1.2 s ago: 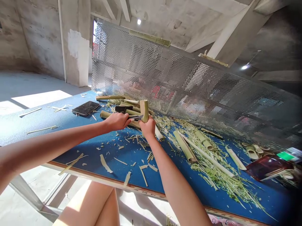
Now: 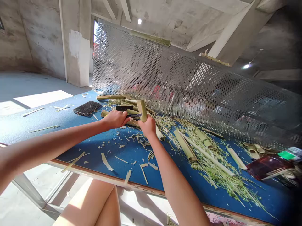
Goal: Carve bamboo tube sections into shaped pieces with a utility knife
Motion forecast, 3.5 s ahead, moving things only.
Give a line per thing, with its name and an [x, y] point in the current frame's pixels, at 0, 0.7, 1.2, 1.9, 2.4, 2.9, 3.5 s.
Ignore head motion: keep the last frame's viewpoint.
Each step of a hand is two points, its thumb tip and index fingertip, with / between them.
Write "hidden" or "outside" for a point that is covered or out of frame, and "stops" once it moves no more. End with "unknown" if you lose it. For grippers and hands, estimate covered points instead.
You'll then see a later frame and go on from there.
short green bamboo tube with carved scoop end: [143, 114] [142, 115] [142, 115] [148, 116] [149, 115] [148, 112] [146, 117]
black and yellow utility knife: [131, 116] [130, 118] [131, 116] [135, 106] [137, 115] [136, 115] [134, 115]
left hand: [130, 119]/[124, 118] [130, 121]/[124, 123] [131, 119]/[124, 117] [135, 108]/[128, 106] [138, 117]/[130, 116] unknown
right hand: [138, 120]/[141, 119] [137, 121]/[140, 120] [139, 121]/[142, 120] [145, 120]/[146, 119] [145, 120]/[147, 118] [142, 119]/[144, 118] [141, 121]/[142, 120]

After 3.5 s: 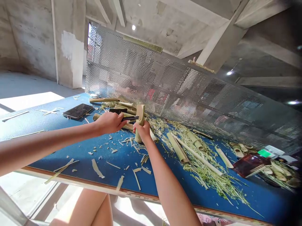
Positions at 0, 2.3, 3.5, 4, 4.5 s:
short green bamboo tube with carved scoop end: [140, 121] [145, 121] [133, 120] [139, 121] [135, 122]
black and yellow utility knife: [127, 119] [117, 91] [102, 84] [128, 118] [100, 93]
left hand: [127, 121]/[119, 119] [118, 92]/[108, 96] [119, 94]/[114, 92] [129, 122]/[122, 121] [108, 99]/[103, 99]

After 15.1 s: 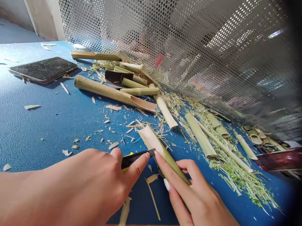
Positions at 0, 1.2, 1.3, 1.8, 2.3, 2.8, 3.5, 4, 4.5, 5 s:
short green bamboo tube with carved scoop end: [166, 159] [175, 162] [175, 161] [162, 113] [150, 111] [157, 115] [167, 114] [163, 116] stops
black and yellow utility knife: hidden [152, 138] [149, 128] [129, 106] [130, 114] [136, 116] [143, 109] [140, 118] [139, 116] [136, 119]
right hand: [171, 183]/[155, 156] [177, 164]/[172, 144] [172, 162]/[165, 148] [151, 117]/[149, 106] [131, 114]/[141, 112] [138, 118]/[147, 116] [146, 113]/[155, 116] [141, 122]/[153, 119] [140, 120]/[155, 115] [137, 127]/[151, 113]

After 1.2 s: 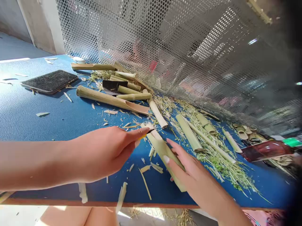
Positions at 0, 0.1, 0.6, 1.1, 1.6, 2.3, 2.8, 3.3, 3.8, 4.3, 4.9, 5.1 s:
short green bamboo tube with carved scoop end: [165, 155] [165, 154] [148, 114] [141, 113] [146, 116] [153, 115] [150, 116] [152, 116] [152, 117] stops
black and yellow utility knife: [143, 134] [140, 126] [124, 110] [126, 116] [130, 118] [136, 112] [133, 119] [132, 118] [130, 120] [130, 122] [132, 118] [129, 122]
left hand: [136, 138]/[149, 128] [135, 133]/[145, 121] [117, 115]/[108, 115] [119, 122]/[112, 120] [124, 123]/[116, 122] [128, 122]/[119, 119] [126, 125]/[117, 123] [126, 124]/[117, 122] [125, 127]/[116, 129] [125, 128]/[116, 129] [126, 126]/[116, 123] [124, 128]/[115, 128]
right hand: [166, 156]/[163, 140] [162, 155]/[157, 144] [140, 117]/[139, 109] [126, 116]/[135, 114] [131, 119]/[140, 118] [137, 115]/[145, 117] [134, 121]/[144, 119] [133, 120]/[146, 116] [131, 125]/[142, 115] [133, 124]/[143, 114] [133, 122]/[145, 118] [133, 125]/[147, 116]

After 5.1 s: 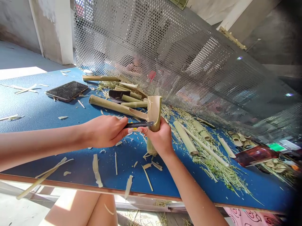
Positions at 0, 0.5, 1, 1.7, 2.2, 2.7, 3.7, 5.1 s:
black and yellow utility knife: [134, 125] [135, 125] [138, 122] [135, 126] [134, 124] [134, 125] [123, 77] [136, 124]
left hand: [130, 130]/[122, 130] [130, 130]/[121, 128] [134, 128]/[122, 123] [131, 131]/[123, 132] [130, 129]/[120, 127] [128, 129]/[119, 127] [129, 77]/[116, 86] [132, 127]/[124, 124]
right hand: [137, 127]/[148, 121] [138, 127]/[148, 121] [140, 124]/[149, 122] [137, 128]/[148, 120] [138, 125]/[149, 122] [136, 128]/[146, 124] [147, 120]/[154, 117] [143, 126]/[151, 125]

